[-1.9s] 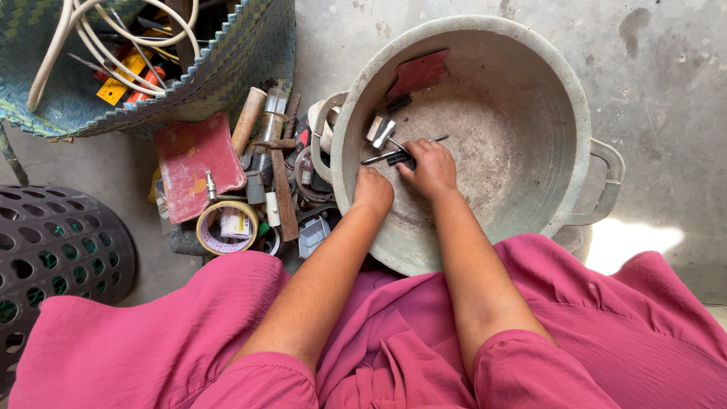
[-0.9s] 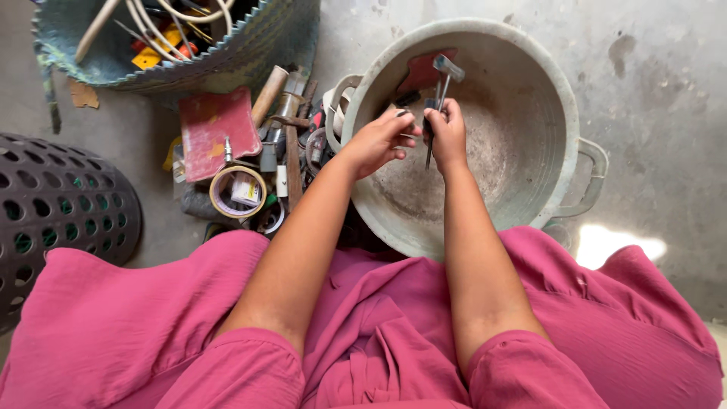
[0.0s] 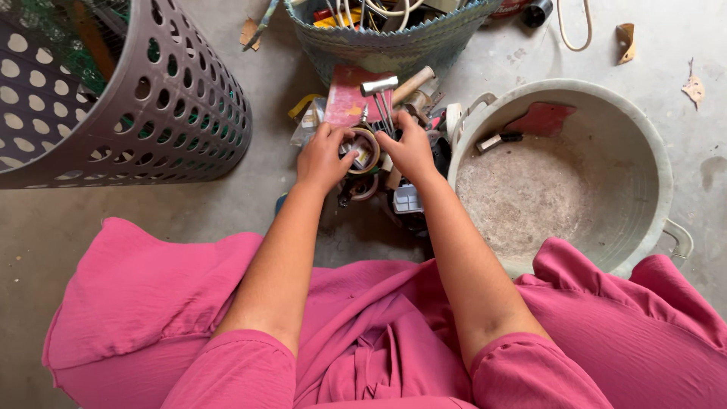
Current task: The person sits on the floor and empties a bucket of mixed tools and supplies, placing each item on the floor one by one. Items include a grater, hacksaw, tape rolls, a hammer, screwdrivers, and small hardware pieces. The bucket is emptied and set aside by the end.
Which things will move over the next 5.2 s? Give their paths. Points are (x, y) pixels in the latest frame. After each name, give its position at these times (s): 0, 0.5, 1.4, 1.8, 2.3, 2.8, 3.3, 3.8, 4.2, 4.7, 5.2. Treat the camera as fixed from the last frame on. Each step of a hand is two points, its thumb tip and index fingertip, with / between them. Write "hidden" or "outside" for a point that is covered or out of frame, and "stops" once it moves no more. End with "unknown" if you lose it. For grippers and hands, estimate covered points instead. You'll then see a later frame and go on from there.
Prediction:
metal T-shaped socket wrench: (381, 92) (365, 109) (371, 105) stops
thin metal rod: (381, 117) (352, 128) (377, 134) stops
round black cap: hidden hidden (397, 149) (410, 161) (418, 168) (427, 175) (427, 175) (427, 175) (427, 175) (427, 175) hidden
small silver metal block: (490, 143) (490, 143) (490, 143) (490, 143) (493, 147) (497, 158) (501, 168) (514, 167) (517, 166) (512, 161) (494, 111)
worn red sandpaper piece: (541, 119) (541, 119) (541, 119) (541, 119) (541, 119) (541, 119) (541, 119) (541, 119) (541, 119) (521, 142) (541, 118)
small black ridged plastic piece: (511, 136) (511, 136) (511, 136) (511, 136) (511, 136) (511, 136) (511, 136) (525, 147) (537, 156) (515, 151) (560, 116)
left hand: (355, 154)/(350, 137) (347, 154)/(346, 138) (354, 146)/(355, 131) (368, 143)/(371, 130) (453, 155)/(464, 145) (495, 160)/(512, 152) (494, 181)/(507, 153) (506, 180)/(511, 158) (507, 181)/(512, 160) (503, 181)/(506, 159) (494, 125)/(492, 109)
right hand: (378, 134)/(391, 121) (368, 145)/(374, 132) (410, 145)/(409, 134) (420, 150)/(421, 139) (497, 144)/(504, 138) (470, 166)/(479, 148) (497, 167)/(498, 165) (493, 180)/(508, 158) (523, 158)/(533, 163) (500, 156)/(513, 163) (561, 113)/(560, 127)

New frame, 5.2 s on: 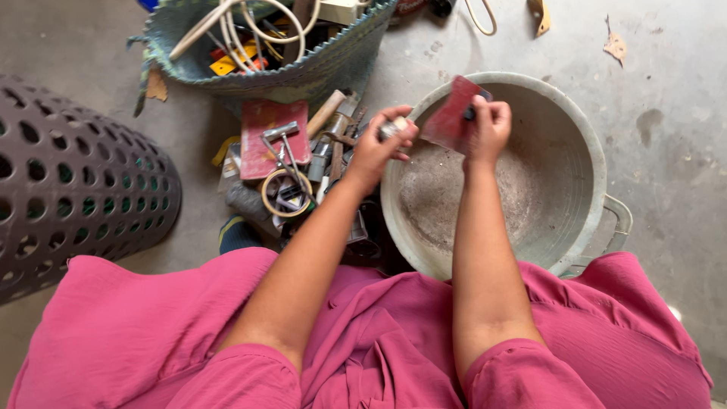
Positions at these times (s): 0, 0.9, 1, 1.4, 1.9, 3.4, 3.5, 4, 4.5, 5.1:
large grey-green plastic basin: (493, 180) (493, 180) (493, 180) (493, 180) (509, 187) outside outside (622, 152) (644, 172) (618, 157)
small silver metal block: (393, 127) (233, 177) (232, 182) (254, 204) (286, 237) stops
worn red sandpaper piece: (452, 116) (284, 174) (287, 176) (342, 214) stops
small black ridged plastic piece: (475, 106) (308, 138) stops
left hand: (409, 131)/(406, 113) (268, 147)/(260, 137) (272, 150)/(258, 139) (313, 159)/(291, 138) (413, 166)/(383, 136) (598, 191)/(607, 151) (605, 195)/(611, 155) (506, 223)/(486, 192) (469, 208)/(456, 186) (496, 223)/(480, 181)
right hand: (478, 100)/(482, 113) (323, 157)/(324, 131) (328, 160)/(330, 131) (365, 175)/(367, 150) (436, 234)/(430, 222) outside outside (649, 260)/(613, 240) (689, 269)/(651, 238) (682, 251)/(655, 210)

